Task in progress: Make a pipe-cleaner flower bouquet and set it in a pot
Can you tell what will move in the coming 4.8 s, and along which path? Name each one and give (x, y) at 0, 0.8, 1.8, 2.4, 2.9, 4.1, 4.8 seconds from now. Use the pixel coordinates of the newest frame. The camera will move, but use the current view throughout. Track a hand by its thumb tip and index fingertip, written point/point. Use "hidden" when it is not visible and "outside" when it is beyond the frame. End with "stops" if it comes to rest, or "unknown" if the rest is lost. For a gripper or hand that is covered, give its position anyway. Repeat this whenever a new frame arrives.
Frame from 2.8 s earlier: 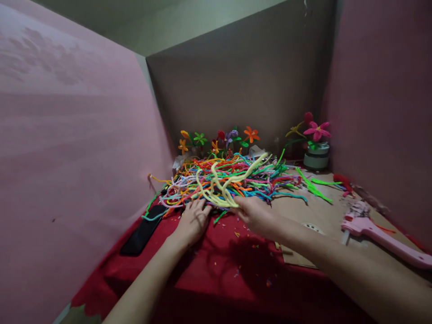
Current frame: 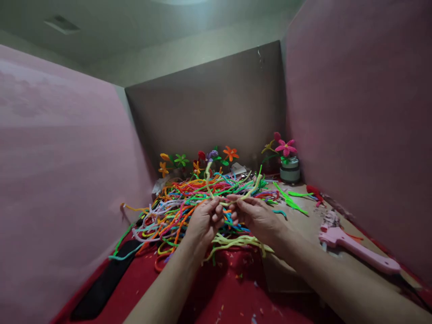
single pale yellow pipe cleaner: (227, 203) (221, 214) (220, 214) (232, 212) (224, 208) (223, 217) (218, 215)
left hand: (220, 197)/(221, 201) (206, 198)/(206, 198) (191, 198)/(193, 196) (215, 204)/(223, 204) (198, 198)/(206, 197) (220, 206)/(222, 208) (220, 205)/(222, 212)
right hand: (237, 202)/(230, 198) (237, 201)/(234, 207) (244, 194)/(244, 200) (255, 186)/(253, 187) (253, 184)/(251, 186) (227, 227)/(225, 237) (222, 226)/(231, 238)

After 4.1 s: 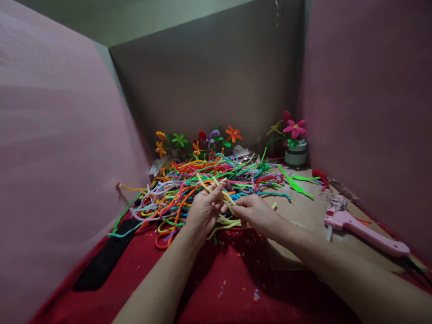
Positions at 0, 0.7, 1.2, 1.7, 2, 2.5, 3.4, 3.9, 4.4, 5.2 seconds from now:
single pale yellow pipe cleaner: (226, 198) (221, 196) (217, 188) (216, 189) (219, 187) (217, 187) (216, 188) (221, 195) stops
left hand: (224, 186)/(225, 189) (224, 185)/(226, 192) (226, 188)/(227, 189) (226, 189)/(227, 188) (234, 196)/(232, 198) (231, 193)/(228, 201) (230, 193)/(229, 199) (227, 193)/(222, 200) (232, 194)/(228, 200) (232, 193)/(225, 201)
right hand: (230, 208)/(227, 218) (225, 207)/(235, 219) (233, 206)/(232, 209) (231, 211)/(229, 209) (231, 204)/(234, 207) (230, 207)/(232, 215) (231, 205)/(235, 204) (227, 214)/(230, 220) (228, 208)/(231, 213) (228, 206)/(232, 212)

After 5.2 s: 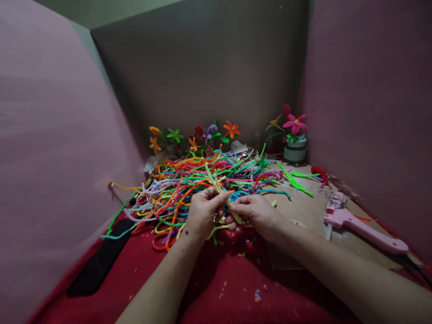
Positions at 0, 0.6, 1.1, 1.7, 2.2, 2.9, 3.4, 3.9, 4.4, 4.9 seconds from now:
single pale yellow pipe cleaner: (223, 195) (229, 195) (236, 203) (229, 213) (237, 212) (237, 200) (238, 199) (236, 212) (232, 212) (234, 209)
left hand: (232, 193)/(224, 201) (232, 197)/(231, 199) (229, 211)/(229, 217) (232, 210)/(220, 216) (242, 211)/(240, 218) (235, 199)/(235, 204) (233, 199)/(232, 207) (232, 209)/(230, 217) (236, 204)/(231, 210) (234, 200)/(232, 205)
right hand: (228, 207)/(232, 213) (233, 205)/(235, 208) (236, 217)/(237, 219) (242, 213)/(240, 220) (245, 215)/(247, 221) (242, 203)/(246, 210) (245, 199)/(241, 203) (242, 216)/(242, 226) (234, 215)/(236, 222) (236, 215)/(237, 223)

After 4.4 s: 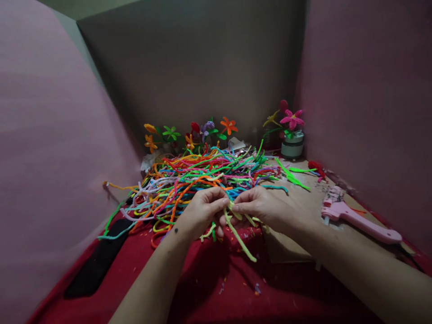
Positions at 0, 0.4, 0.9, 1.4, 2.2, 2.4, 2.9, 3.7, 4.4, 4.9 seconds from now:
single pale yellow pipe cleaner: (230, 208) (233, 205) (237, 205) (237, 202) (235, 208) (235, 210) (248, 193) (244, 191) (240, 196) (241, 191)
left hand: (235, 201)/(230, 206) (233, 197)/(231, 201) (237, 197)/(236, 203) (237, 195)/(235, 204) (235, 194)/(233, 199) (236, 197)/(232, 204) (245, 210)/(250, 203) (242, 207)/(245, 207) (243, 209)/(245, 210) (245, 205)/(239, 206)
right hand: (233, 211)/(235, 218) (234, 211)/(236, 220) (235, 209)/(239, 219) (231, 204)/(236, 216) (233, 212)/(234, 219) (233, 210)/(234, 216) (245, 193)/(249, 198) (243, 192)/(248, 203) (240, 199)/(244, 210) (244, 193)/(242, 202)

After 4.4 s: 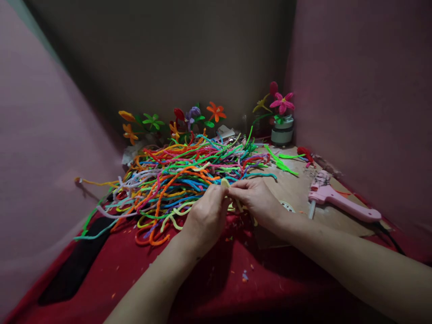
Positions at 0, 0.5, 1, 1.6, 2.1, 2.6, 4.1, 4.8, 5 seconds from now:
left hand: (229, 200)/(231, 200) (231, 194)/(225, 196) (229, 199)/(228, 204) (232, 196)/(230, 187) (241, 212)/(242, 194) (236, 194)/(235, 192) (228, 192)/(226, 198) (227, 194)/(228, 192) (224, 197)/(227, 197)
right hand: (226, 189)/(230, 200) (229, 183)/(228, 192) (225, 190)/(229, 199) (231, 187)/(231, 189) (234, 182)/(238, 185) (231, 184)/(234, 190) (225, 186)/(228, 189) (231, 190)/(228, 196) (229, 194)/(228, 200)

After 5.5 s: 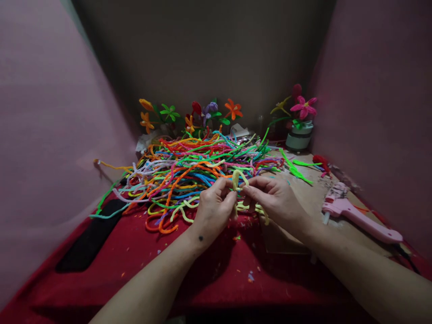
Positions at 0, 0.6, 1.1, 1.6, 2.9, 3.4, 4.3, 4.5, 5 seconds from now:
single pale yellow pipe cleaner: (238, 181) (240, 182) (246, 187) (245, 188) (242, 186) (235, 196) (237, 200) (239, 201) (240, 203)
left hand: (239, 193)/(240, 192) (242, 194)/(245, 193) (246, 195)/(244, 202) (238, 195)/(241, 195) (239, 185)/(234, 181) (236, 186)/(234, 194) (239, 191)/(238, 197) stops
right hand: (243, 188)/(242, 196) (241, 187)/(243, 190) (244, 183)/(248, 190) (243, 182)/(248, 190) (239, 188)/(244, 201) (232, 201)/(240, 213) (232, 203)/(238, 213) (232, 205)/(240, 215) (238, 203)/(238, 206)

